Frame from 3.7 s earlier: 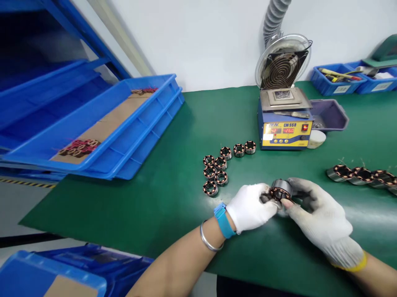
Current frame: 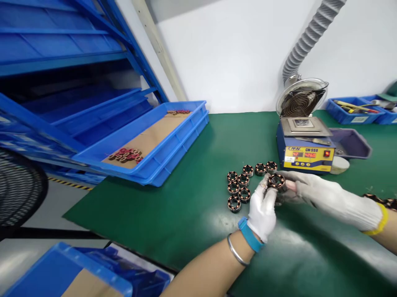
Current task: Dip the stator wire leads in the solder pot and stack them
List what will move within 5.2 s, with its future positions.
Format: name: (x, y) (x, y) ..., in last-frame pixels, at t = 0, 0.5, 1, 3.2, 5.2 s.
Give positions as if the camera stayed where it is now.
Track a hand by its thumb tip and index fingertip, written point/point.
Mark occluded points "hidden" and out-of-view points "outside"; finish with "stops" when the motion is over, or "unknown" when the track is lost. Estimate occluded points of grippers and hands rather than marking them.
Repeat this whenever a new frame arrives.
copper-wound ring stator: (277, 181) (307, 136) (305, 110) outside outside
copper-wound ring stator: (244, 195) (244, 195) (244, 195) (292, 214) (324, 126)
left hand: (274, 188)/(274, 175) (290, 202)/(281, 184) (289, 211)/(274, 188) (300, 220)/(288, 210) (316, 227)/(306, 232)

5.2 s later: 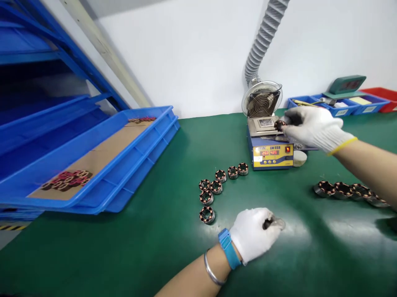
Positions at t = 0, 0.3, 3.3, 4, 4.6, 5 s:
copper-wound ring stator: (281, 125) (272, 104) hidden (273, 107) (270, 110) (269, 112)
left hand: (281, 222)/(274, 229) (280, 223)/(274, 230) (272, 211)/(257, 184) (273, 211)/(259, 185) stops
right hand: (282, 129)/(286, 119) (268, 113)/(273, 103) unknown

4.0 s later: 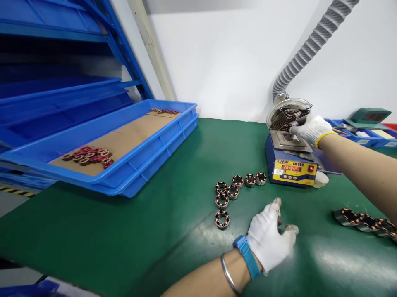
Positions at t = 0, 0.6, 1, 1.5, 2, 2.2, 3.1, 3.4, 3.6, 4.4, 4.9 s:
copper-wound ring stator: (298, 125) (294, 127) (293, 128) (323, 164) (377, 229) outside stops
copper-wound ring stator: (261, 178) (261, 178) (261, 178) (261, 179) (272, 202) (278, 218) (285, 217) (288, 219) (294, 219) (299, 217) (301, 218)
left hand: (295, 230)/(280, 200) (296, 231)/(280, 200) (296, 232)/(281, 201) (271, 198)/(262, 178) (290, 218)/(279, 209) (288, 224)/(280, 209) (300, 227)/(290, 201) (296, 229)/(294, 229) (310, 237)/(303, 237) (287, 211)/(285, 225) (286, 207)/(282, 215)

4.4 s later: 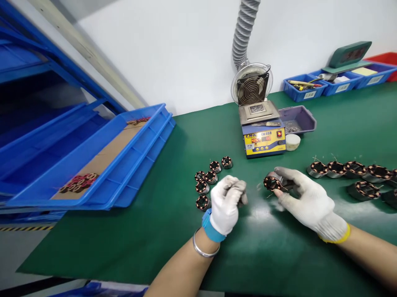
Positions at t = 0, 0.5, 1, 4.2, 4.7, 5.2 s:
copper-wound ring stator: (272, 181) (273, 182) (277, 179) (262, 97) (264, 95) (270, 89)
left hand: (241, 180)/(242, 193) (242, 177)/(243, 185) (257, 183)/(255, 191) (267, 184)/(252, 163) (268, 185)/(254, 164) (268, 184)/(255, 165)
right hand: (276, 188)/(275, 170) (277, 191)/(275, 173) (281, 185)/(279, 167) (257, 102)/(260, 92) (258, 101)/(262, 92) (261, 94)/(270, 84)

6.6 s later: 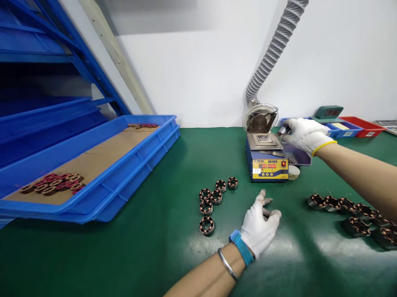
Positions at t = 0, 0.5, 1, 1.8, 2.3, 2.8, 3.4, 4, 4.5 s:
copper-wound ring stator: (284, 131) hidden hidden (334, 221) stops
copper-wound ring stator: (233, 183) (233, 183) (260, 214) (275, 222) (278, 216) (281, 217) (285, 217) stops
left hand: (277, 213)/(264, 191) (243, 193)/(237, 182) (269, 222)/(256, 195) (288, 231)/(275, 203) (275, 227)/(277, 220) (260, 201)/(260, 211) (279, 219)/(270, 222) (281, 223)/(278, 237) (279, 219)/(276, 228)

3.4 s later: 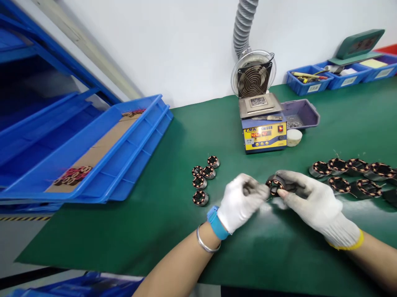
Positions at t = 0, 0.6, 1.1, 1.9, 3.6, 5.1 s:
copper-wound ring stator: (276, 186) (277, 187) (277, 185) (259, 79) (256, 111) (263, 77)
left hand: (265, 189)/(256, 192) (267, 192)/(263, 205) (263, 189)/(260, 197) (277, 194)/(277, 194) (261, 178)/(242, 156) (264, 180)/(249, 158)
right hand: (276, 189)/(276, 175) (278, 191)/(277, 175) (280, 189)/(279, 174) (260, 92)/(261, 80) (254, 103)/(260, 95) (254, 82)/(269, 76)

